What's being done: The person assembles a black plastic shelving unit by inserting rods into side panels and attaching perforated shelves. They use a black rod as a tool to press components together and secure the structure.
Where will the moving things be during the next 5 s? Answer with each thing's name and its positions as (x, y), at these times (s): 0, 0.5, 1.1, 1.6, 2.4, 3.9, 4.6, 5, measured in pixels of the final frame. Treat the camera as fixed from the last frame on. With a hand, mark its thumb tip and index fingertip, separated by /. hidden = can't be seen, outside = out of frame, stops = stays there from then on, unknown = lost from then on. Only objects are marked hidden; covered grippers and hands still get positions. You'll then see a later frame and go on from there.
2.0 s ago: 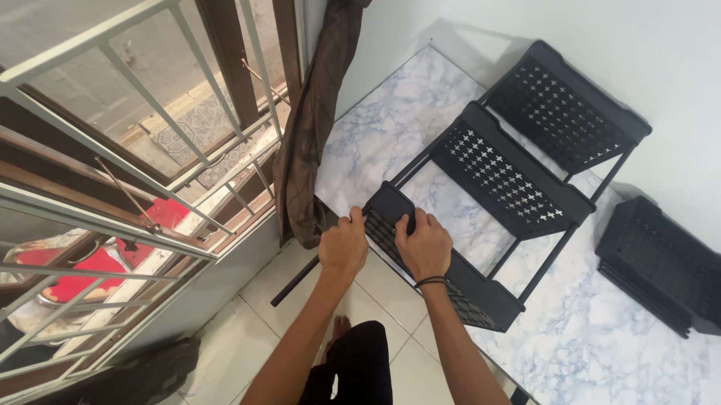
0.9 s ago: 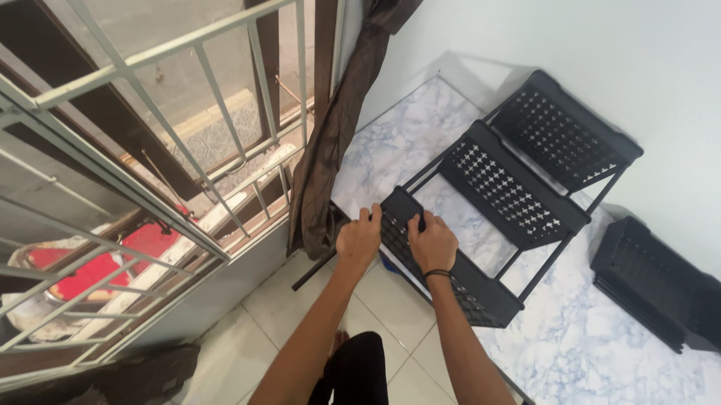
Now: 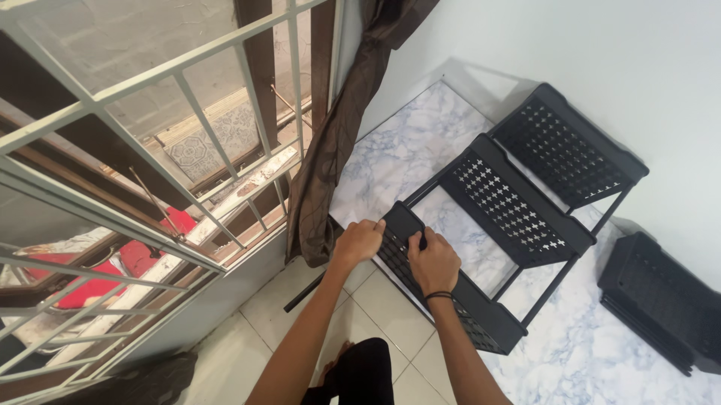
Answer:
left hand: (381, 219)/(376, 239) (380, 238)/(377, 220) (384, 222)/(379, 227) (381, 222)/(373, 222) (381, 213)/(376, 232) (366, 264)/(363, 237) (369, 226)/(363, 245) (356, 271)/(348, 249)

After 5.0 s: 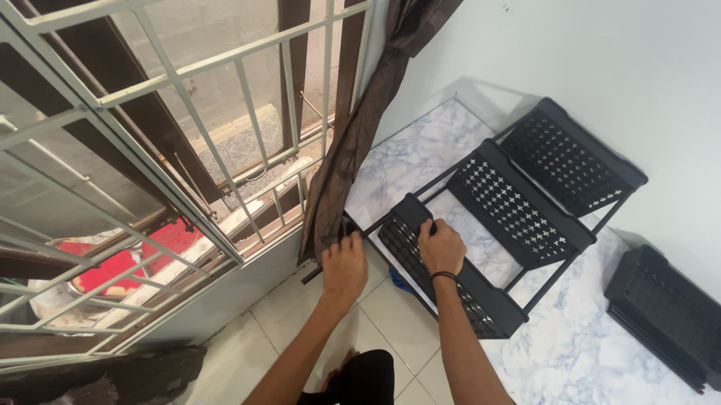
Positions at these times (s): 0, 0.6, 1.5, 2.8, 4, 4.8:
left hand: (362, 257)/(355, 235) (361, 240)/(352, 251) (349, 258)/(340, 253) (346, 267)/(341, 250) (342, 266)/(347, 249) (343, 251)/(334, 270)

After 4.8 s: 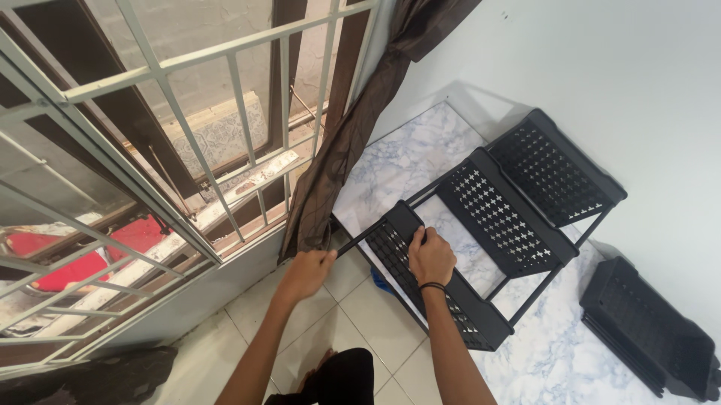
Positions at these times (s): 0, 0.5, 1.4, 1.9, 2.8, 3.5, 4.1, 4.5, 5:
left hand: (333, 253)/(323, 272) (339, 258)/(332, 254) (344, 256)/(336, 250) (344, 244)/(339, 258) (350, 247)/(340, 256) (354, 253)/(350, 244) (352, 234)/(345, 251) (346, 253)/(349, 237) (356, 245)/(348, 247)

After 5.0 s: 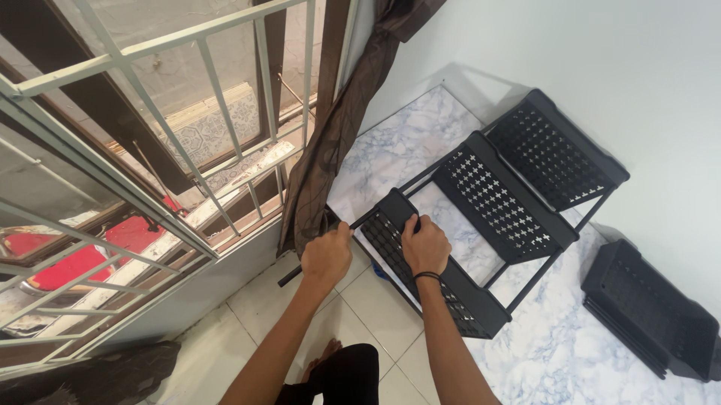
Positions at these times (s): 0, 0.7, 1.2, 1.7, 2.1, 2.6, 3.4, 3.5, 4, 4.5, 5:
left hand: (350, 235)/(341, 238) (348, 222)/(343, 242) (345, 247)/(350, 218) (356, 234)/(353, 219) (358, 228)/(351, 229) (358, 233)/(350, 226) (363, 221)/(356, 222) (362, 217)/(359, 218) (370, 225)/(367, 204) (366, 220)/(365, 204) (373, 210)/(365, 212)

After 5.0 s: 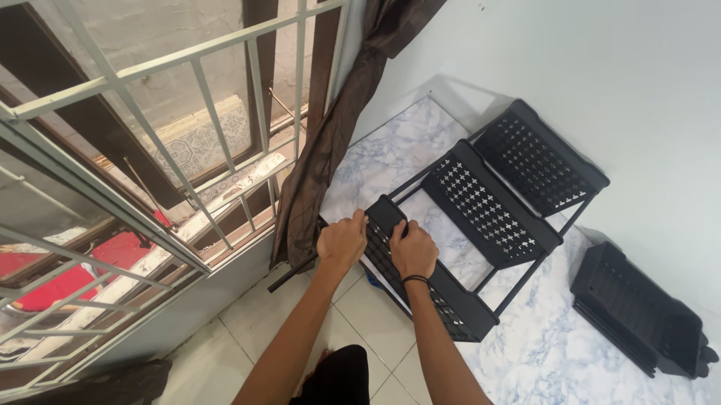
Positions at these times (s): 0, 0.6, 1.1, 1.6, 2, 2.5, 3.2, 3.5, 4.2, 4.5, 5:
black three-tier plastic shelving unit: (486, 210) (488, 210) (489, 209) (486, 207) (484, 208) (479, 217) (471, 205) (474, 207) (523, 222) (522, 208) (535, 208)
black rod: (318, 254) (317, 252) (315, 248) (316, 250) (318, 251) (308, 263) (305, 289) (315, 319) (447, 353) (539, 396) (540, 400)
left hand: (366, 218)/(358, 221) (354, 229)/(359, 209) (365, 216)/(357, 217) (366, 213)/(357, 219) (366, 212)/(357, 220) (357, 227)/(347, 229) (345, 246)/(338, 245) (352, 266)/(345, 264) (456, 348)/(436, 335) (524, 362)/(518, 334) (522, 333)/(496, 317)
right hand: (402, 222)/(407, 234) (401, 221)/(405, 232) (401, 219)/(405, 232) (400, 219)/(405, 230) (400, 220)/(404, 232) (389, 229)/(397, 235) (383, 238)/(392, 239) (390, 255)/(397, 242) (486, 296)/(483, 295) (539, 269)/(533, 263) (554, 339)/(550, 323)

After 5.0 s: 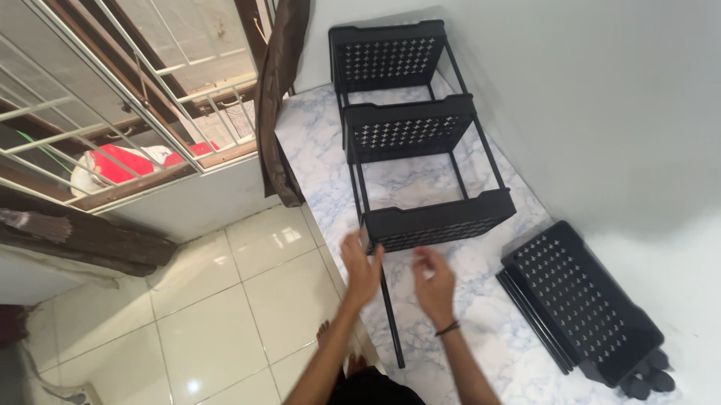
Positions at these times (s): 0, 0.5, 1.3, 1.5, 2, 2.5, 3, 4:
black three-tier plastic shelving unit: (410, 135) (404, 152) (411, 171) (412, 162) (409, 163) (408, 157) (402, 158) (400, 153)
black rod: (386, 306) (435, 329) (445, 339) (444, 336) (439, 328) (439, 329) (447, 332) (443, 327)
left hand: (382, 245)/(362, 226) (412, 245)/(410, 237) (419, 241)/(408, 250) (419, 238)/(412, 246) (417, 234)/(412, 244) (420, 232)/(414, 241) (418, 232)/(413, 240) (414, 227)/(410, 234)
right hand: (415, 261)/(418, 247) (414, 297)/(418, 289) (422, 306)/(426, 301) (420, 305)/(424, 302) (423, 286)/(416, 304) (419, 276)/(418, 292) (413, 286)/(417, 280) (409, 273)/(411, 275)

